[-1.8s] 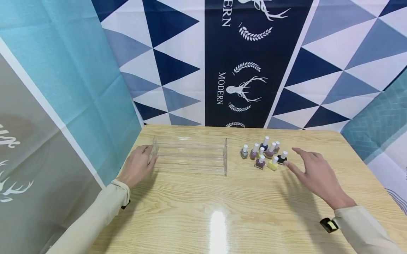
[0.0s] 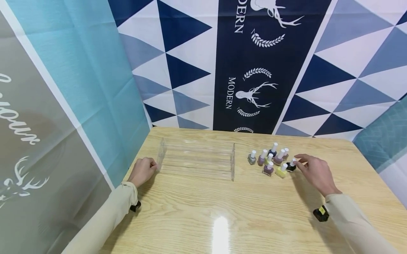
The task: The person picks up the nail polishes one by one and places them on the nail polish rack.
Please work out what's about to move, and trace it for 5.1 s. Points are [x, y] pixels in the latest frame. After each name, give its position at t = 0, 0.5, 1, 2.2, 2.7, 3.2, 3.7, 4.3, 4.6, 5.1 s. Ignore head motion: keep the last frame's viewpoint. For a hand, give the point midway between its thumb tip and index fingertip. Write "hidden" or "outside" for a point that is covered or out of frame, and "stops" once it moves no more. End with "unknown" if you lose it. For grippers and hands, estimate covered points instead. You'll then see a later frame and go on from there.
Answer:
black nail polish bottle: [291, 166] [292, 165] [292, 166] [297, 165] [297, 163] [294, 163] [290, 165] [285, 163] [281, 162] [276, 161]
right hand: [302, 160] [300, 160] [301, 160] [307, 160] [307, 159] [305, 158] [302, 160] [295, 158] [292, 157] [287, 156]

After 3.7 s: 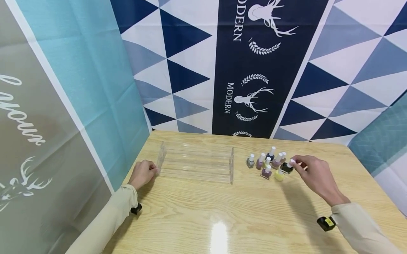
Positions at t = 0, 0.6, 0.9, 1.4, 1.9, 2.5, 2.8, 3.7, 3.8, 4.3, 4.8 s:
black nail polish bottle: [287, 167] [282, 165] [278, 164] [274, 163] [267, 161] [259, 160] [255, 159] [242, 156] [241, 155] [234, 154] [226, 153]
right hand: [299, 162] [292, 161] [289, 160] [284, 159] [277, 157] [268, 156] [264, 155] [251, 151] [250, 151] [242, 149] [235, 148]

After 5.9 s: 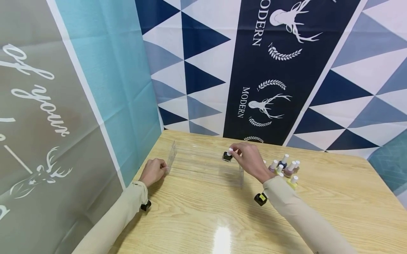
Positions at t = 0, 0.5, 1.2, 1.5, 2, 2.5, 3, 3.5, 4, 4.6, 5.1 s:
black nail polish bottle: [228, 155] [221, 153] [213, 153] [207, 153] [200, 150] [194, 149] [190, 147] [188, 145] [186, 143] [182, 144] [181, 145]
right hand: [236, 151] [228, 151] [220, 149] [214, 150] [206, 147] [201, 145] [196, 144] [194, 141] [192, 139] [188, 139] [186, 140]

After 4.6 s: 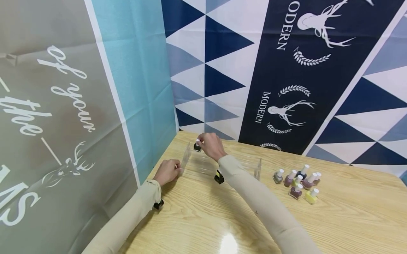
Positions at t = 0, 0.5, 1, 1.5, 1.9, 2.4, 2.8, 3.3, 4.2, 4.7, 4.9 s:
right hand: [203, 142] [202, 143] [202, 143] [214, 142] [225, 143] [240, 147] [251, 151] [265, 158] [297, 171] [309, 181] [314, 185]

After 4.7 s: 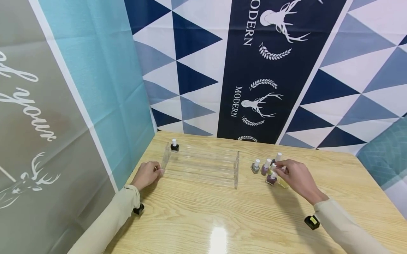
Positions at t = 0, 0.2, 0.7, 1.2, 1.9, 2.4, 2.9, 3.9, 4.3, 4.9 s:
yellow nail polish bottle: [284, 183] [284, 183] [284, 183] [284, 183] [285, 182] [287, 182] [289, 182] [288, 178] [286, 176] [281, 172]
right hand: [281, 168] [285, 172] [294, 176] [296, 178] [294, 177] [296, 177] [298, 178] [298, 172] [296, 170] [290, 167]

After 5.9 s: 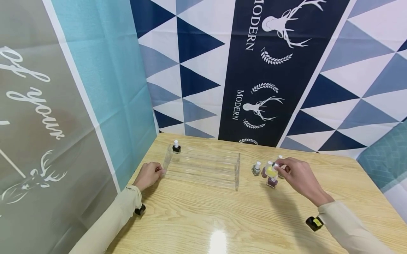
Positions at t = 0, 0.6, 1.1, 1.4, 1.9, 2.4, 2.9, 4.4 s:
yellow nail polish bottle: [272, 171] [266, 169] [259, 166] [258, 166] [255, 166] [249, 164] [244, 163] [230, 159]
right hand: [281, 167] [275, 165] [269, 163] [267, 164] [263, 163] [257, 161] [252, 159] [238, 155]

